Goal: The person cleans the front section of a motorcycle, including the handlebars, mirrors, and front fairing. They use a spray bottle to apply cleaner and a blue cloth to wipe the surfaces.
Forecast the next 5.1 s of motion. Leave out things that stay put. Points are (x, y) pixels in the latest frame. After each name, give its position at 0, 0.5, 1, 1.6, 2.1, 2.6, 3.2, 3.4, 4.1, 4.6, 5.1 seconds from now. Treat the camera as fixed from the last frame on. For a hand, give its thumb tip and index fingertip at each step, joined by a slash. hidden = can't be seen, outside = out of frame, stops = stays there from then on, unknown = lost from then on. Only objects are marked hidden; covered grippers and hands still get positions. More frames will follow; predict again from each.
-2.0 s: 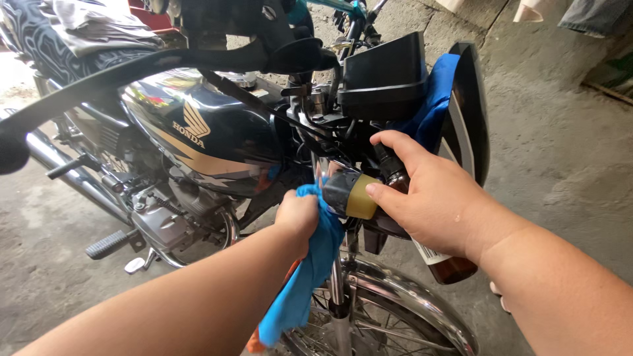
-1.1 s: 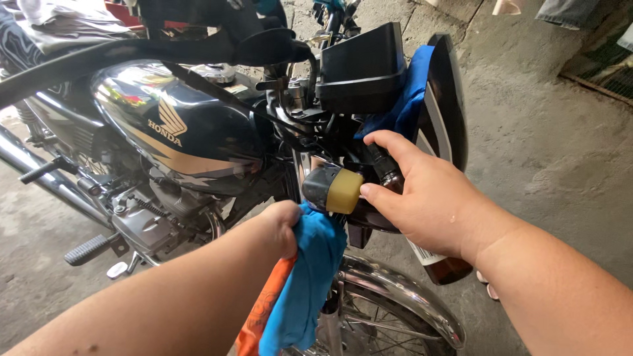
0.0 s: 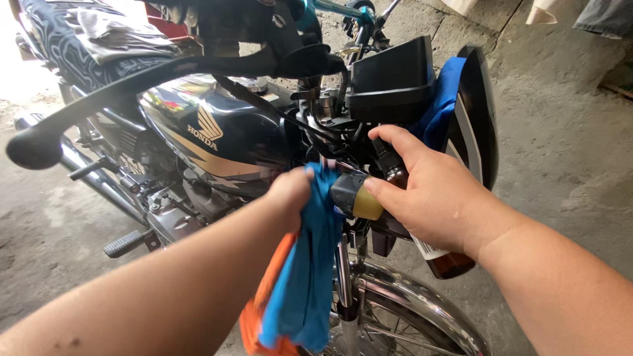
blue and orange cloth: (300, 262) (296, 259) (299, 261) (300, 241) (280, 230) (296, 246) (288, 231) (287, 231) (287, 231) (290, 233) (289, 241)
amber spray bottle: (421, 216) (442, 227) (434, 222) (417, 223) (440, 229) (418, 215) (444, 225) (432, 223) (419, 227) stops
left hand: (317, 172)/(331, 180) (326, 160)/(341, 178) (316, 176)/(325, 187) (297, 130)/(308, 126) (309, 143)/(320, 116) (306, 174)/(321, 144) (307, 146)/(309, 108) (308, 146)/(314, 118) (309, 144)/(316, 116) (306, 151)/(307, 116) (308, 140)/(307, 117)
right hand: (366, 186)/(374, 135) (381, 194)/(390, 142) (384, 195)/(388, 144) (362, 188)/(377, 136) (380, 191)/(394, 139) (361, 179)/(371, 126) (386, 185)/(400, 133) (381, 189)/(394, 137) (364, 193)/(376, 139) (370, 190)/(384, 139) (366, 190)/(379, 135)

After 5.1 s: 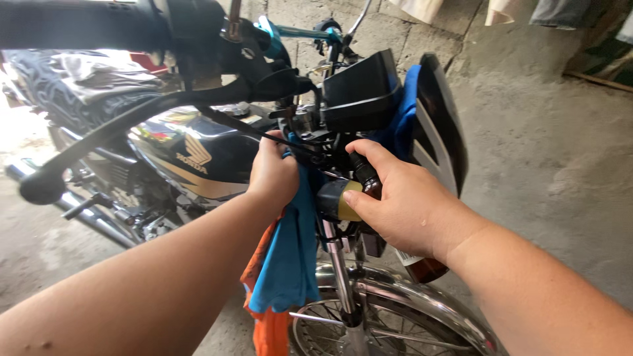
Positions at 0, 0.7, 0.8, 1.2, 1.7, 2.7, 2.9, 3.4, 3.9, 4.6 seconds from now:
blue and orange cloth: (284, 255) (285, 244) (282, 247) (287, 254) (291, 263) (295, 223) (330, 204) (357, 169) (345, 192) (353, 171)
amber spray bottle: (396, 222) (380, 208) (375, 205) (369, 198) (382, 195) (386, 170) (409, 124) (416, 115) (407, 119) (445, 104)
left hand: (291, 157)/(287, 136) (295, 161)/(287, 133) (296, 160)/(290, 133) (299, 165)/(291, 137) (293, 175)/(289, 162) (273, 117)/(280, 137) (315, 86)/(332, 103) (332, 83)/(342, 97) (326, 81)/(327, 96) (340, 88)/(321, 102)
right hand: (343, 197)/(350, 145) (332, 189)/(339, 147) (324, 183)/(332, 137) (317, 174)/(326, 128) (333, 175)/(336, 137) (354, 147)/(350, 98) (375, 99)/(381, 34) (389, 85)/(391, 34) (380, 96)/(385, 56) (422, 61)/(432, 19)

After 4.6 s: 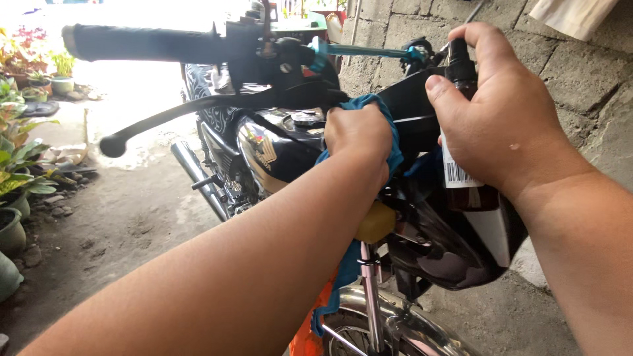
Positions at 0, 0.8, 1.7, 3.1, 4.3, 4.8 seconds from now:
blue and orange cloth: (376, 193) (351, 245) (348, 188) (339, 175) (349, 224) (344, 212)
amber spray bottle: (465, 133) (483, 139) (486, 136) (474, 140) (471, 144) (487, 149)
left hand: (372, 106)/(357, 118) (379, 144)/(355, 127) (411, 137)/(405, 119) (400, 169)/(397, 160) (381, 158)/(382, 145) (374, 152)/(373, 150)
right hand: (433, 82)/(454, 35) (454, 91)/(460, 46) (451, 85)/(462, 39) (445, 95)/(457, 53) (443, 99)/(459, 59) (475, 94)/(492, 56)

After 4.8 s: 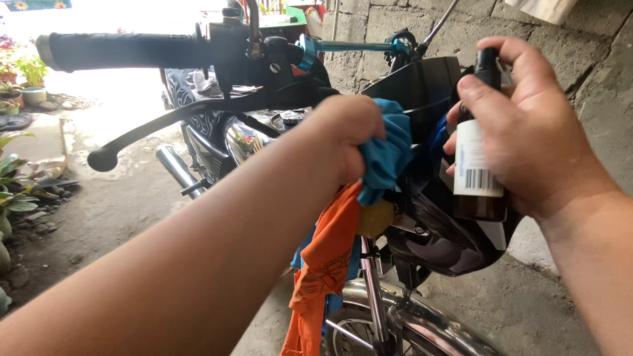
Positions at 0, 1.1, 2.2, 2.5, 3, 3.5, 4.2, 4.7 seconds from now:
blue and orange cloth: (341, 213) (371, 195) (362, 216) (363, 207) (374, 209) (389, 198) (365, 171) (348, 171)
amber spray bottle: (481, 143) (537, 139) (493, 61) (429, 90) (431, 95) (433, 100) (470, 86) (474, 96)
left hand: (368, 150)/(366, 148) (427, 116)/(464, 77) (368, 130)/(359, 107) (355, 125)/(360, 112) (347, 122)/(346, 115) (363, 117)/(363, 103) (437, 148)/(434, 97) (414, 125)/(388, 86)
right hand: (466, 90)/(480, 51) (524, 82)/(536, 36) (409, 67)/(385, 11) (391, 106)/(363, 64) (410, 96)/(371, 86) (388, 108)/(373, 61) (404, 60)/(392, 13) (415, 63)/(408, 19)

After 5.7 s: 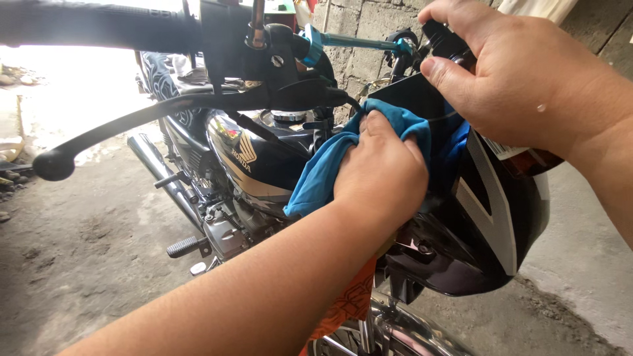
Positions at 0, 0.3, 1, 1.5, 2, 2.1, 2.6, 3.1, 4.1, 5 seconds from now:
blue and orange cloth: (336, 178) (333, 173) (343, 183) (337, 178) (338, 234) (336, 218) (335, 184) (342, 214) (345, 177) (352, 187)
amber spray bottle: (492, 104) (489, 104) (511, 119) (567, 123) (575, 135) (573, 137) (573, 139) (562, 80) (577, 79) (621, 104)
left hand: (410, 140)/(377, 124) (412, 147)/(386, 114) (405, 180)/(410, 115) (398, 147)/(401, 92) (380, 146)/(362, 123) (370, 144)/(367, 134) (414, 160)/(421, 104) (378, 123)/(417, 59) (427, 58)/(439, 52) (391, 91)/(440, 71)
right hand: (432, 68)/(436, 13) (433, 67)/(436, 14) (459, 69)/(462, 18) (511, 60)/(523, 70) (526, 72)/(523, 31) (524, 75)/(523, 31) (536, 79)/(542, 38) (535, 36)/(539, 54) (566, 24)/(553, 34) (605, 35)/outside

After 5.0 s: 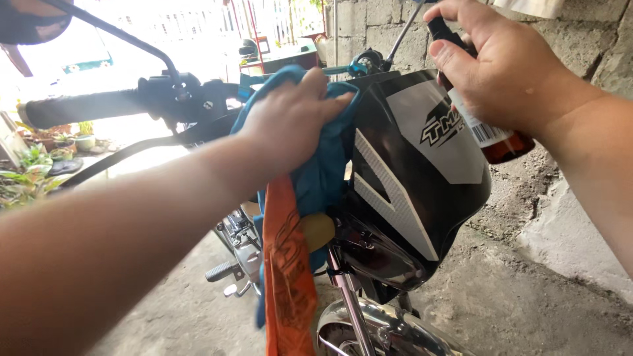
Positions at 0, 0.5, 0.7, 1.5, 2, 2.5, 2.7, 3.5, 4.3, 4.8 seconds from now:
blue and orange cloth: (295, 198) (291, 213) (285, 212) (258, 203) (335, 161) (505, 173) (494, 170) (484, 161) (480, 167) (474, 172)
amber spray bottle: (476, 97) (397, 97) (327, 116) (239, 80) (242, 90) (300, 123) (306, 122) (315, 118) (317, 102) (304, 105)
left hand: (310, 119)/(349, 96) (277, 121)/(287, 100) (281, 114)/(297, 80) (191, 23)/(247, 57) (212, 19)/(257, 66) (300, 65)/(319, 99) (313, 70)/(328, 99) (339, 80)/(315, 68) (345, 67)/(308, 54) (327, 60)/(328, 50)
right hand: (434, 50)/(425, 21) (397, 33)/(381, 55) (311, 78)/(316, 31) (286, 121)/(269, 142) (351, 31)/(330, 40) (419, 54)/(438, 31) (414, 75)/(424, 49) (410, 83)/(407, 62) (403, 83)/(400, 55) (396, 85)/(399, 63)

